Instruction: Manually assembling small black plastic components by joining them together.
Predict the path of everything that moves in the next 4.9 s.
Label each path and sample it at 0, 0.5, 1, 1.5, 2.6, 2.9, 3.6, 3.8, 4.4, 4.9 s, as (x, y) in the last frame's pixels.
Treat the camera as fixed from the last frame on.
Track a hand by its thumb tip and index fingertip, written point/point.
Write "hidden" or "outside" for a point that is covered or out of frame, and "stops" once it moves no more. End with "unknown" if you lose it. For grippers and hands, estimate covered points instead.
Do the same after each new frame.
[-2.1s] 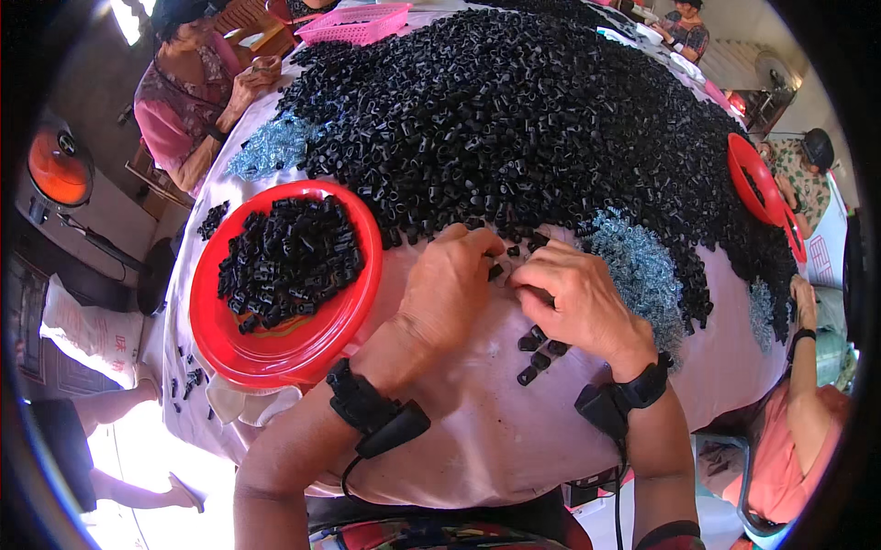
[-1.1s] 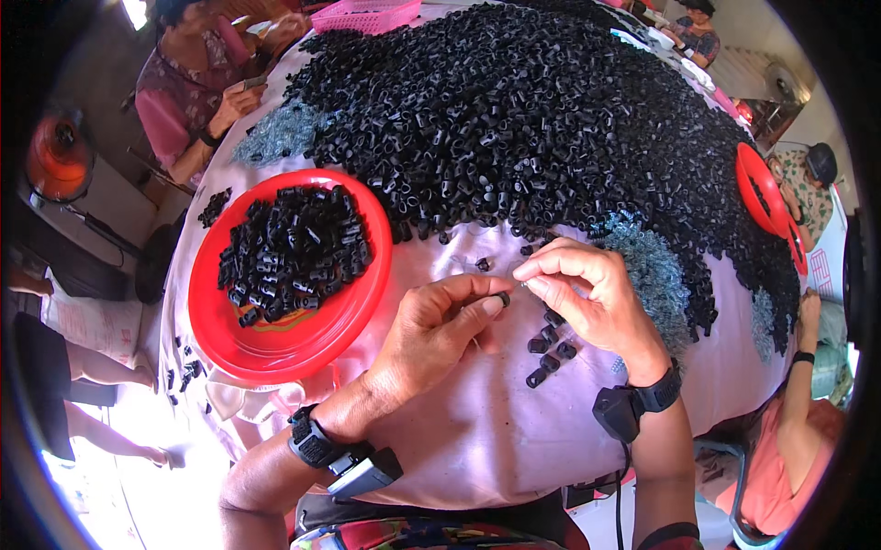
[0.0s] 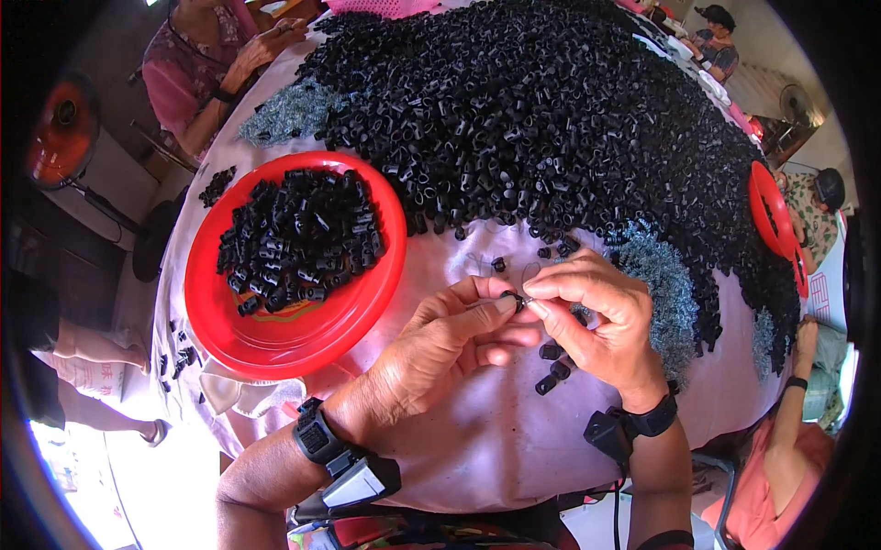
black plastic cord-lock barrel: (515, 301) (520, 301) (518, 298) (493, 302) (506, 309) (505, 308) (504, 316) (506, 321) (505, 320) (508, 310)
small black plastic plunger: (498, 264) (498, 264) (498, 264) hidden (513, 306) (519, 304) (515, 313) (514, 319) (514, 317) (515, 305)
left hand: (504, 298)/(516, 293) (508, 301)/(520, 293) (500, 295)/(520, 292) (474, 301)/(493, 299) (491, 312)/(507, 297) (495, 311)/(507, 299) (504, 323)/(511, 309) (505, 332)/(506, 313) (496, 332)/(498, 313) (507, 320)/(505, 311)
right hand: (537, 301)/(533, 288) (537, 303)/(533, 290) (546, 304)/(528, 279) (531, 299)/(506, 288) (529, 308)/(512, 287) (533, 308)/(523, 290) (529, 310)/(524, 299) (527, 318)/(525, 309) (526, 317)/(521, 302) (525, 314)/(520, 295)

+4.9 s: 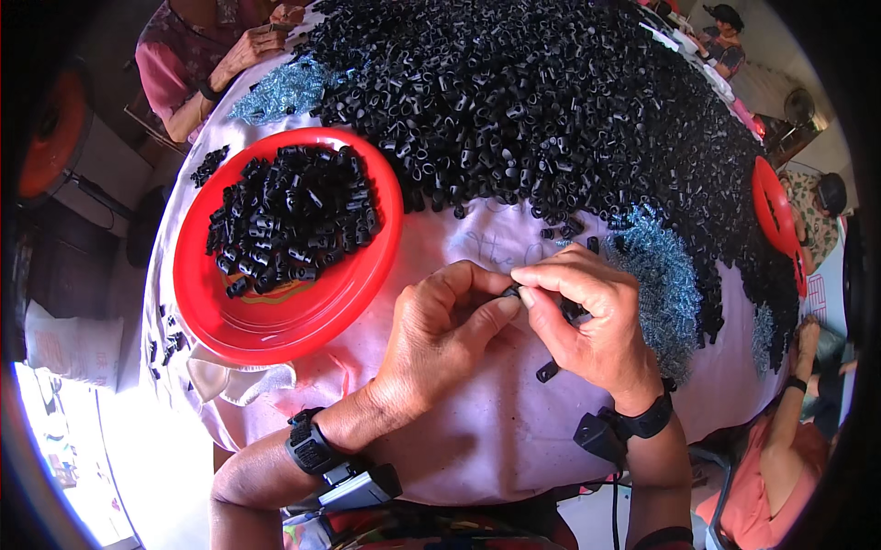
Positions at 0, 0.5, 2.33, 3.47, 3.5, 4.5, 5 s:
black plastic cord-lock barrel: (509, 293) hidden (530, 305) (525, 299) (524, 299) hidden hidden
small black plastic plunger: (516, 287) hidden (534, 293) hidden hidden hidden hidden
left hand: (508, 304)/(505, 294) (500, 286)/(509, 288) (496, 287)/(532, 297) (517, 298)/(536, 317) (522, 305)/(538, 323) (533, 237)/(543, 209) (532, 243)/(537, 231)
right hand: (527, 298)/(522, 277) (515, 310)/(514, 265) (512, 315)/(520, 260) (509, 321)/(513, 266) (506, 324)/(510, 266) (570, 273)/(572, 266) (570, 265)/(571, 259)

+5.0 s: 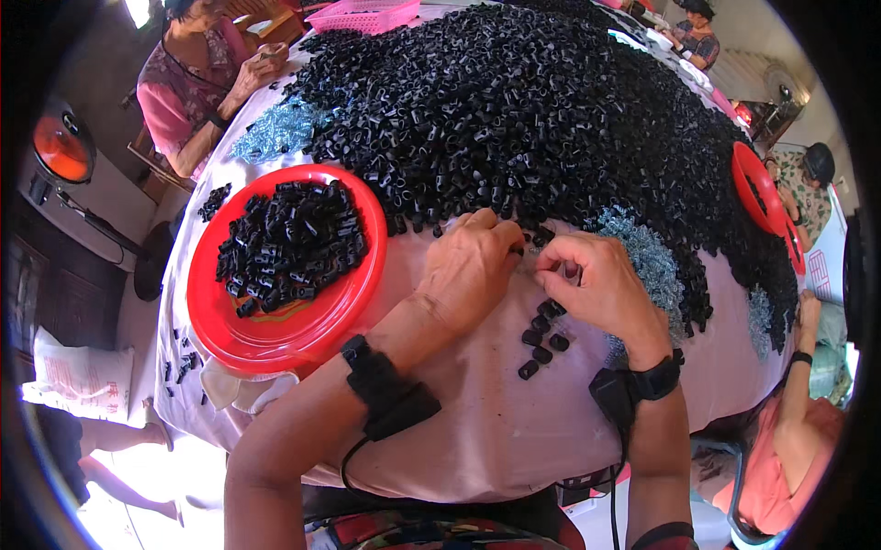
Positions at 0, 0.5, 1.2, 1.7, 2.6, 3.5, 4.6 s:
small black plastic plunger: (516, 250) (480, 301) (484, 301) (479, 296) hidden (490, 297) (483, 285)
tiny bluish metal spring: hidden hidden hidden hidden (512, 285) (529, 263) (539, 249)
left hand: (510, 254)/(513, 243) (477, 311)/(476, 294) (481, 317)/(485, 297) (475, 308)/(487, 284) (497, 282)/(479, 303) (485, 308)/(491, 288) (525, 301)/(533, 280)
right hand: (546, 270)/(547, 265) (540, 287)/(546, 283) (533, 294)/(534, 290) (540, 291)/(542, 288) (524, 290)/(524, 282) (538, 267)/(535, 256) (549, 258)/(543, 244)

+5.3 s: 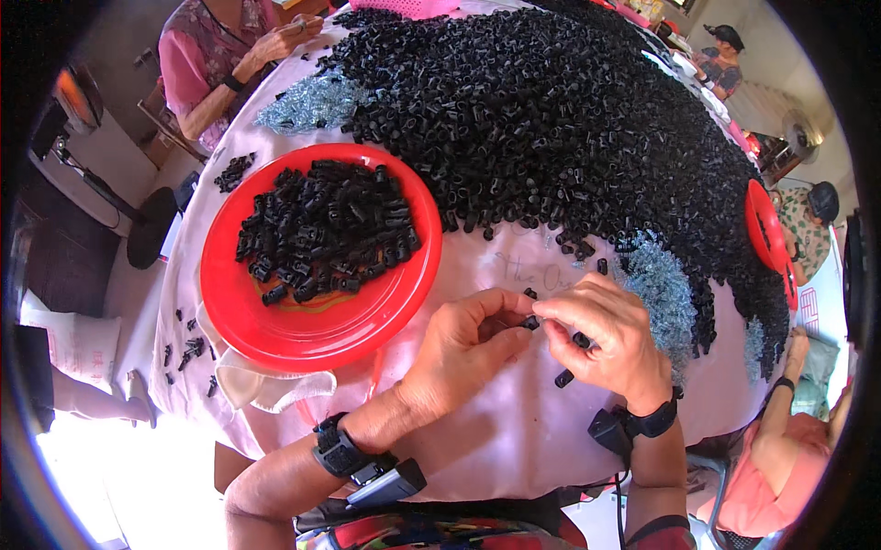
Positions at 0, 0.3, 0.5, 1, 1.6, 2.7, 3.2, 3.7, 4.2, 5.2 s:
black plastic cord-lock barrel: (530, 323) (530, 320) (518, 321) (507, 326) (517, 328) (512, 332) (509, 323) hidden hidden (517, 332)
small black plastic plunger: (530, 293) (530, 293) (530, 293) (533, 304) (526, 321) (519, 327) (513, 321) hidden hidden (518, 321)
left hand: (524, 337)/(531, 312) (526, 327)/(531, 301) (510, 334)/(526, 315) (502, 332)/(514, 318) (515, 336)/(522, 322) (509, 342)/(511, 328) (502, 331)/(502, 324) (510, 322)/(514, 318) (509, 316)/(519, 323) (511, 331)/(529, 349)
right hand: (554, 322)/(542, 304) (551, 319)/(539, 304) (562, 295)/(552, 273) (539, 314)/(533, 293) (533, 326)/(526, 304) (529, 333)/(526, 319) (525, 330)/(517, 309) (514, 345)/(516, 305) (503, 352)/(506, 300) (515, 345)/(514, 308)

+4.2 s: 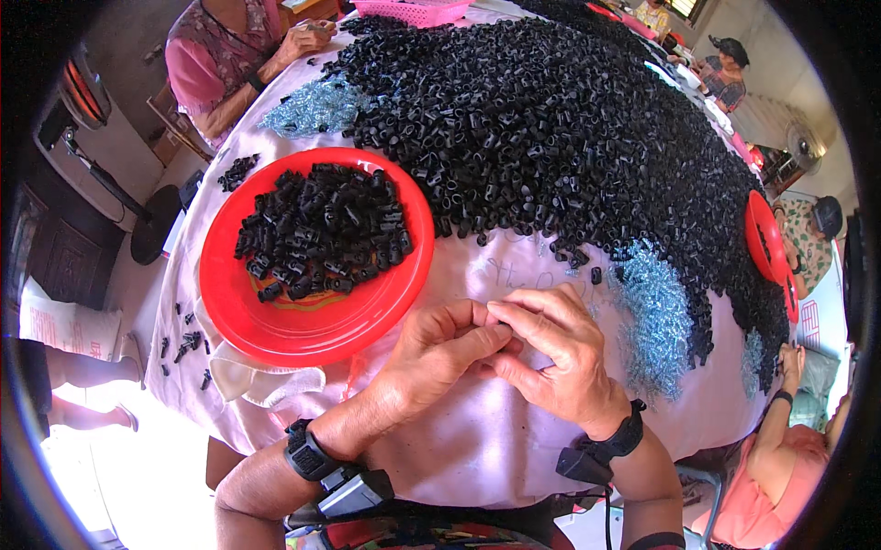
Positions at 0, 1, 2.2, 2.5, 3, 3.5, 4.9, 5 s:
left hand: (500, 321)/(511, 329) (502, 336)/(520, 355) (501, 328)/(524, 342) (497, 329)/(519, 328) (488, 327)/(506, 311) (491, 335)/(503, 317) (501, 343)/(511, 337) (502, 344)/(513, 338)
right hand: (494, 357)/(497, 305) (507, 351)/(505, 313) (527, 331)/(510, 311) (530, 330)/(518, 308) (524, 334)/(518, 309) (522, 334)/(515, 319) (525, 342)/(521, 332) (526, 342)/(521, 332)

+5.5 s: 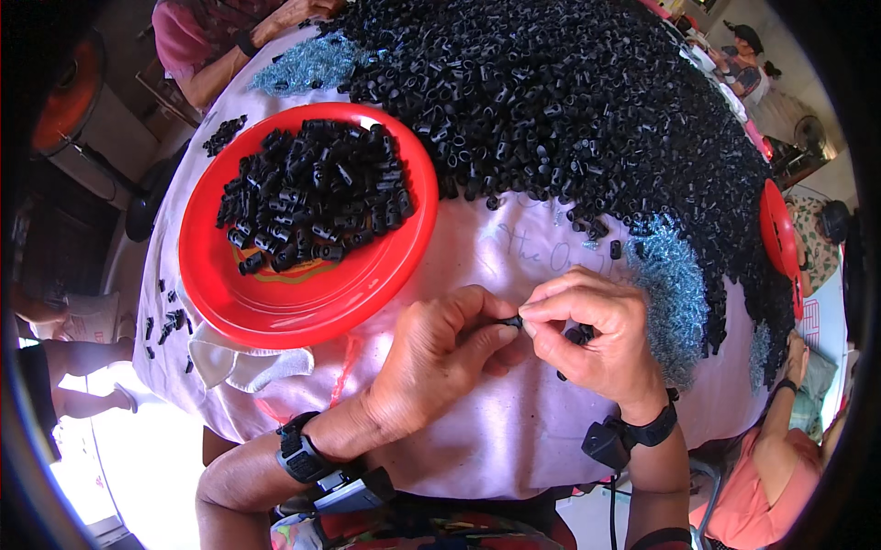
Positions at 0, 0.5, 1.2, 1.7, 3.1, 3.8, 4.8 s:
black plastic cord-lock barrel: (509, 323) (515, 300) (524, 301) (527, 312) (527, 305) (531, 320) hidden
small black plastic plunger: (519, 322) (522, 292) (527, 297) (530, 300) (530, 301) (533, 309) hidden
left hand: (509, 327)/(513, 322) (508, 305)/(512, 297) (515, 292)/(530, 302) (514, 310)/(533, 328) (517, 303)/(541, 325) (512, 311)/(539, 331) (526, 316)/(540, 344)
right hand: (535, 325)/(532, 314) (535, 306)/(528, 273) (509, 330)/(514, 274) (520, 324)/(527, 279) (512, 335)/(517, 270) (520, 328)/(526, 285) (509, 347)/(531, 268)

